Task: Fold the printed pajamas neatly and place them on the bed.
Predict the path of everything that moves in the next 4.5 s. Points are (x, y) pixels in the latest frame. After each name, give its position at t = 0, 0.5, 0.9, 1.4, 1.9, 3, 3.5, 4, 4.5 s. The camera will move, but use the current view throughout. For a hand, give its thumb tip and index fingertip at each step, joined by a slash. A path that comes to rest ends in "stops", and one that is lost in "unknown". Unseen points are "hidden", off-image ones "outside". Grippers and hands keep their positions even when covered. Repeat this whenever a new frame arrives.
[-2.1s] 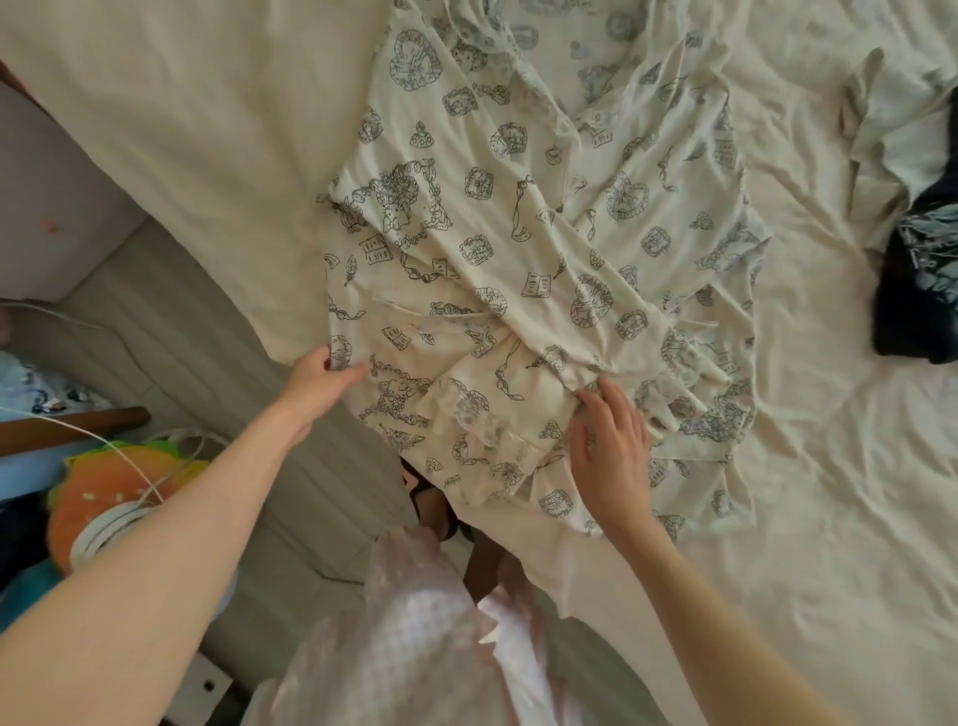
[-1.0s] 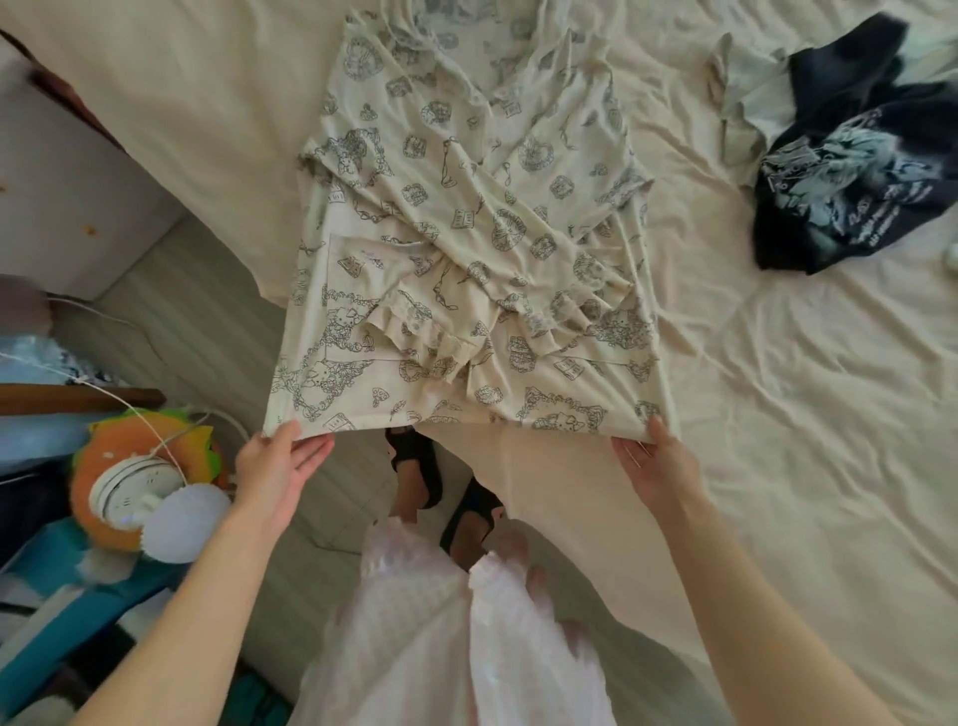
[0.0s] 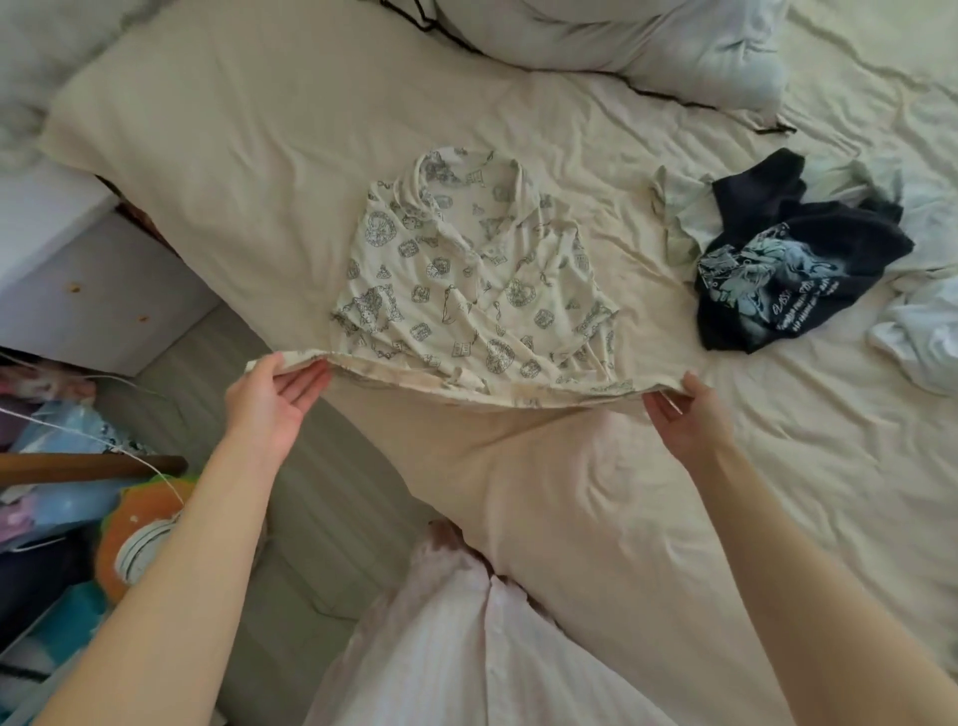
cream printed pajama top: (472, 299) (468, 229) (467, 218) (465, 228) (469, 233) (549, 219) (554, 231) (552, 240) (554, 240)
left hand: (288, 358)/(293, 355) (300, 148)/(305, 147) (351, 174)/(347, 167) (341, 275)/(354, 290) (337, 290)/(335, 296) (538, 305)/(525, 262) (482, 305)/(516, 277) (503, 335)/(520, 291) (482, 307)/(513, 284)
right hand: (677, 373)/(672, 380) (647, 159)/(637, 158) (598, 172)/(593, 178) (597, 284)/(589, 294) (623, 291)/(643, 302) (615, 252)/(605, 267) (626, 299)/(629, 292) (615, 311)/(619, 311) (614, 305)/(614, 304)

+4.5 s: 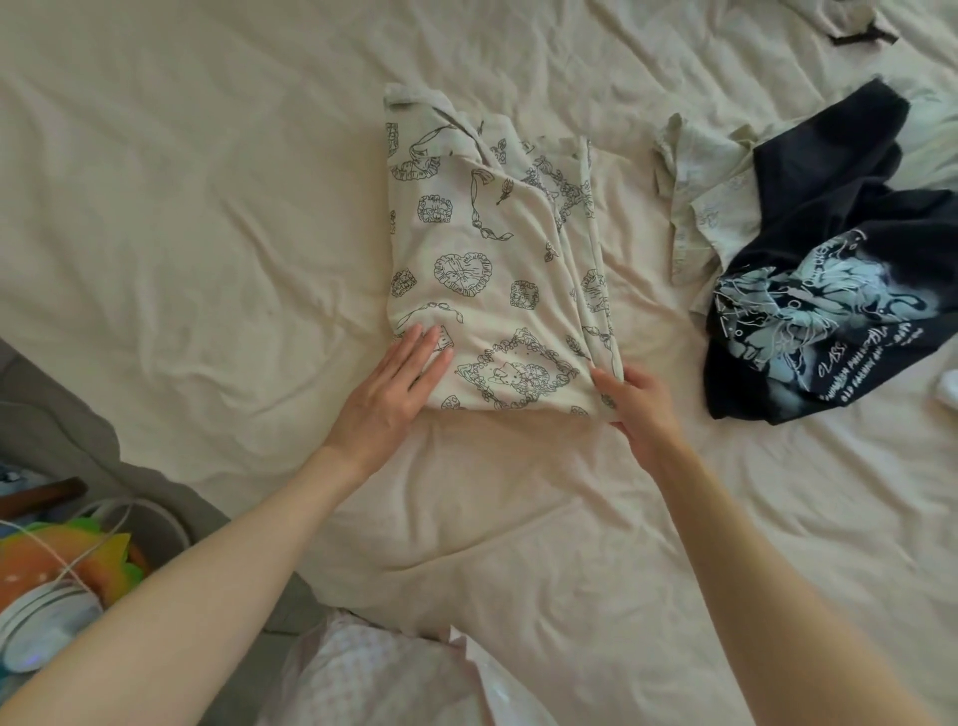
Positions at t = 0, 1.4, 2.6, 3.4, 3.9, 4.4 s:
cream printed pajama top: (498, 266) (474, 305) (479, 318) outside outside outside
left hand: (385, 387)/(433, 349) (390, 259)/(360, 270) (386, 291)/(372, 282) outside outside outside
right hand: (587, 373)/(586, 370) (474, 304)/(483, 256) (567, 303)/(572, 296) outside outside outside

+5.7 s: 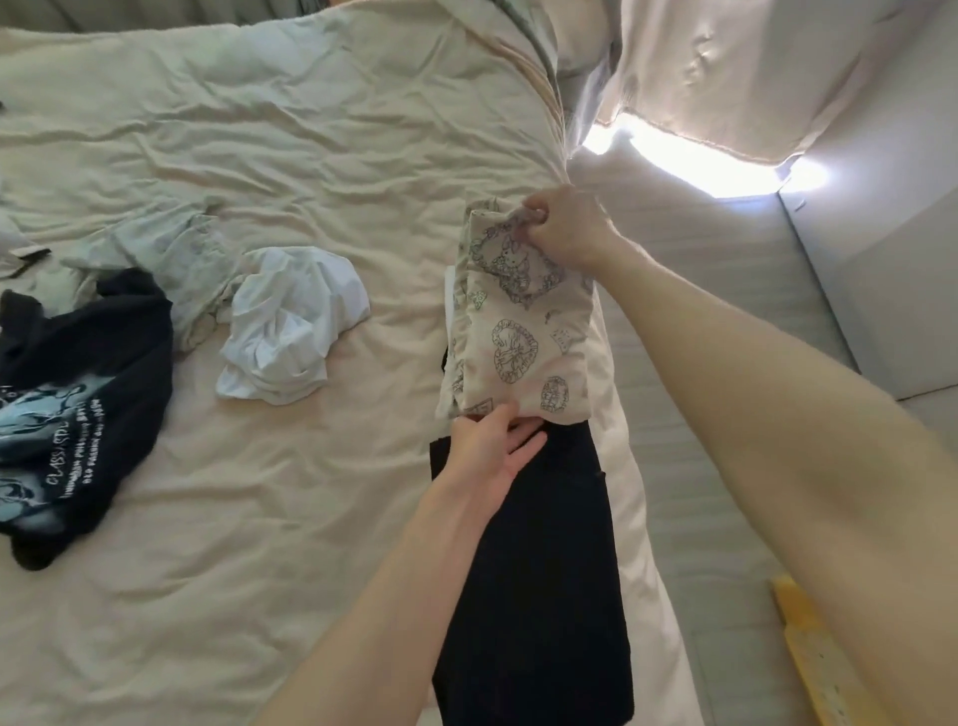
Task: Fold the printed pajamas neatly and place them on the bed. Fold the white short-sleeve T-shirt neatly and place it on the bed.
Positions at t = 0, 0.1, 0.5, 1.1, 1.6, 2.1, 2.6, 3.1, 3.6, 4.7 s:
white T-shirt with pink lettering: (287, 322) (287, 322) (287, 322) (287, 322) (287, 322) (307, 313) (233, 403) outside hidden hidden
left hand: (521, 405)/(511, 388) (515, 391)/(517, 394) (512, 383)/(511, 334) (455, 396)/(454, 350) (297, 556)/(265, 488) (301, 559)/(270, 491) (178, 532)/(140, 467) unknown
right hand: (516, 226)/(518, 237) (509, 254)/(506, 230) (530, 354)/(528, 316) (519, 361)/(522, 319) (330, 467)/(321, 409) (312, 366)/(316, 362) (196, 424)/(185, 433) unknown

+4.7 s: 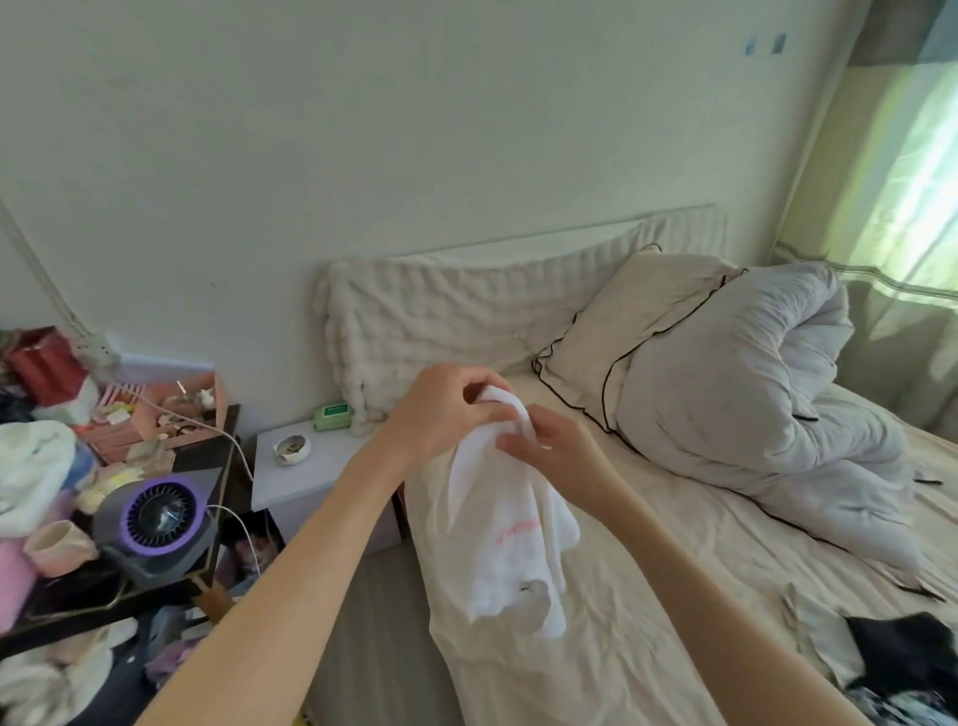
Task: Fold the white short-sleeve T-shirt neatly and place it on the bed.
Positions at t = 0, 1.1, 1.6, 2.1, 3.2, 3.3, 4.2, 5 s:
white T-shirt with pink lettering: (501, 516) (495, 536) (465, 558) (517, 531) (496, 594) (497, 593) (519, 622) (541, 574)
left hand: (515, 411)/(518, 400) (518, 443)/(526, 428) (476, 432)/(465, 424) (480, 478)/(478, 484) (413, 509)/(420, 514) (414, 517)/(421, 528) (460, 513)/(446, 526) (487, 481)/(488, 462)
right hand: (497, 439)/(515, 448) (526, 417)/(507, 407) (475, 450)/(473, 448) (559, 409)/(549, 413) (604, 516)/(600, 512) (605, 522)/(604, 527) (620, 557)/(621, 558) (600, 489)/(604, 482)

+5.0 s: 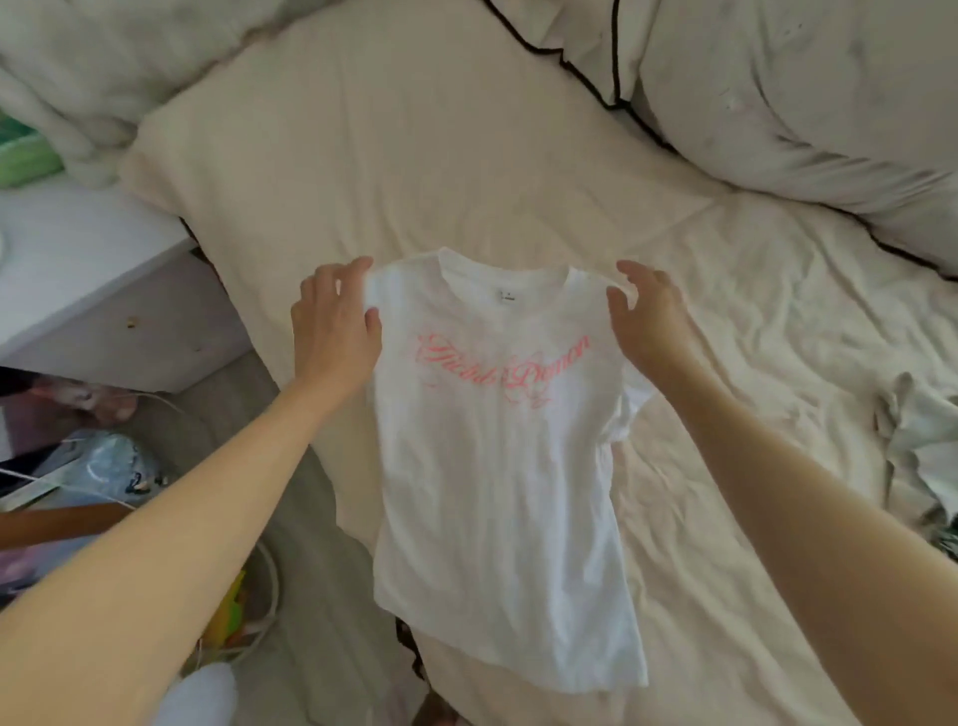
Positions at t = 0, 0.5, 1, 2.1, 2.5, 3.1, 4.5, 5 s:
white T-shirt with pink lettering: (501, 464) (499, 455) (497, 457) (493, 471) (500, 470) (506, 465) (524, 473) (524, 473)
left hand: (366, 308)/(360, 259) (393, 495)/(388, 493) (376, 536)/(371, 527) (398, 582)/(394, 537) (523, 517)/(530, 447) (522, 517)/(531, 445) (585, 344)/(600, 316) (564, 362)/(566, 327)
right hand: (617, 288)/(622, 264) (591, 529)/(598, 537) (635, 586)/(640, 622) (662, 597)/(658, 602) (646, 439)/(613, 455) (679, 425)/(652, 434) (623, 438)/(615, 438) (620, 461)/(631, 461)

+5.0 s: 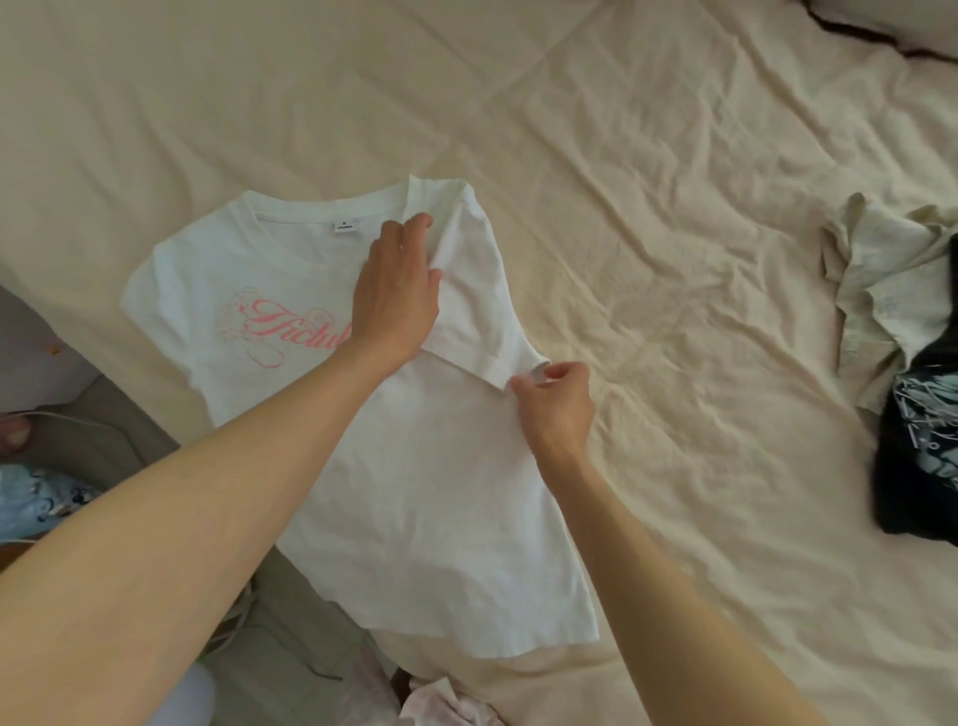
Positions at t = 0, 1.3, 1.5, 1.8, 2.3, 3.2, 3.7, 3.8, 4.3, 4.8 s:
white T-shirt with pink lettering: (407, 419) (378, 429) (374, 435) (370, 442) (367, 439) (351, 444) (392, 425) (390, 422) (392, 423) (378, 423)
left hand: (431, 269)/(423, 222) (209, 368)/(207, 375) (171, 388)/(169, 388) (137, 418)/(149, 424) (149, 322)/(147, 327) (192, 364)/(192, 358) (230, 392)/(231, 389) (224, 399)/(229, 397) (212, 395)/(219, 398) (169, 353)/(162, 316)
right hand: (523, 377)/(537, 374) (300, 412)/(293, 345) (303, 407)/(296, 345) (296, 408)/(291, 346) (303, 413)/(291, 349) (305, 359)/(299, 357) (169, 271)/(214, 250) (140, 275)/(203, 254) (195, 248)/(226, 251) (239, 340)/(254, 333)

